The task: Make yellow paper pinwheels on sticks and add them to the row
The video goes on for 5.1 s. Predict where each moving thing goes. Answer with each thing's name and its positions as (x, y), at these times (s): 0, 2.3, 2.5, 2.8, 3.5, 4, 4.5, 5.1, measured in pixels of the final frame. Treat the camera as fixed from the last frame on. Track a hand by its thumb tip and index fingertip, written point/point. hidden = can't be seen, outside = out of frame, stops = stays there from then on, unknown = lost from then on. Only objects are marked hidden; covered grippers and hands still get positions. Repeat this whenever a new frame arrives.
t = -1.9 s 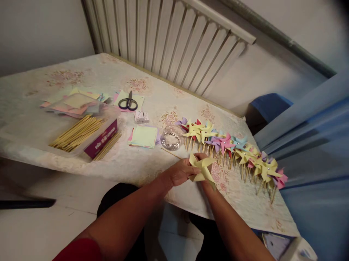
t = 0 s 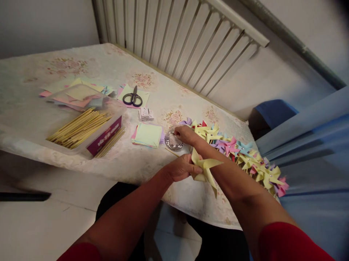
yellow paper pinwheel: (204, 167) (210, 181) (210, 177) (209, 170) (205, 161) (205, 163) (204, 164) (207, 164)
thin wooden stick: (175, 154) (175, 154) (183, 157) (196, 161) (225, 172) (239, 176) (242, 182) (243, 184)
left hand: (204, 173)/(201, 166) (208, 187)/(206, 178) (208, 183)/(206, 176) (209, 174)/(208, 169) (207, 165)/(204, 161) (209, 168)/(204, 164) (207, 169)/(204, 165) (211, 169)/(206, 166)

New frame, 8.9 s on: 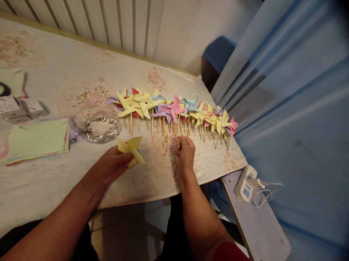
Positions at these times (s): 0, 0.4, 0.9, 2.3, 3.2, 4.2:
yellow paper pinwheel: (131, 149) (132, 150) (134, 151) (120, 165) (114, 170) (115, 169)
thin wooden stick: (178, 156) (178, 156) (178, 156) (137, 192) (121, 223) (125, 217)
left hand: (134, 154)/(136, 152) (134, 154)/(135, 152) (136, 156)/(138, 151) (117, 170)/(123, 166) (113, 173)/(112, 167) (111, 172)/(117, 166)
right hand: (180, 140)/(179, 140) (179, 139)/(178, 140) (179, 141)/(176, 138) (129, 171)/(139, 167) (109, 182)/(124, 175) (114, 179)/(125, 175)

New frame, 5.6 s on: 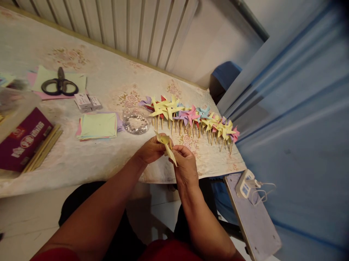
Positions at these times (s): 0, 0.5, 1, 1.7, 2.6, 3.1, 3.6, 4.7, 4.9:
thin wooden stick: (174, 171) (175, 170) (175, 169) (175, 169) (175, 169) (177, 169) (176, 169) (178, 158) (180, 158)
left hand: (169, 146)/(165, 146) (169, 146)/(165, 145) (169, 146)/(166, 145) (170, 146)/(167, 146) (170, 145)/(167, 146) (171, 145)/(168, 146) (170, 145)/(168, 146) (171, 140)/(168, 141) (173, 141)/(169, 141)
right hand: (170, 149)/(173, 150) (170, 149)/(173, 149) (170, 150)/(173, 150) (171, 149)/(173, 149) (171, 149)/(173, 149) (171, 149)/(173, 149) (172, 149)/(174, 149) (173, 142)/(173, 142) (174, 142)/(174, 142)

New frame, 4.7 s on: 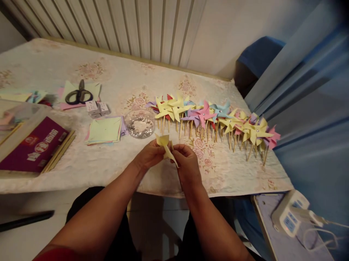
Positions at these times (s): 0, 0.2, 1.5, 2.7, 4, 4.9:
left hand: (168, 148)/(166, 149) (172, 149)/(168, 148) (166, 147)/(165, 148) (169, 148)/(165, 148) (168, 148)/(166, 148) (165, 155)/(164, 155)
right hand: (171, 150)/(172, 149) (173, 150)/(174, 150) (167, 151)/(169, 151) (168, 151)/(171, 152) (169, 150)/(171, 151) (170, 157)/(172, 155)

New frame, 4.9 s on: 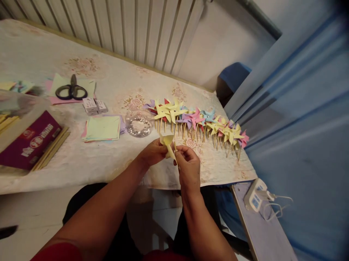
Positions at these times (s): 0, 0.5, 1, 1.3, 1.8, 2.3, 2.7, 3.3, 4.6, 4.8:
thin wooden stick: (177, 161) (172, 165) (177, 162) (170, 164) stops
left hand: (171, 148)/(168, 150) (165, 148)/(162, 148) (165, 150)/(164, 149) (166, 150)/(163, 148) (164, 149)/(163, 148) (165, 150)/(163, 149) stops
right hand: (175, 150)/(175, 149) (168, 154)/(169, 152) (175, 152)/(178, 149) (168, 155)/(169, 153) stops

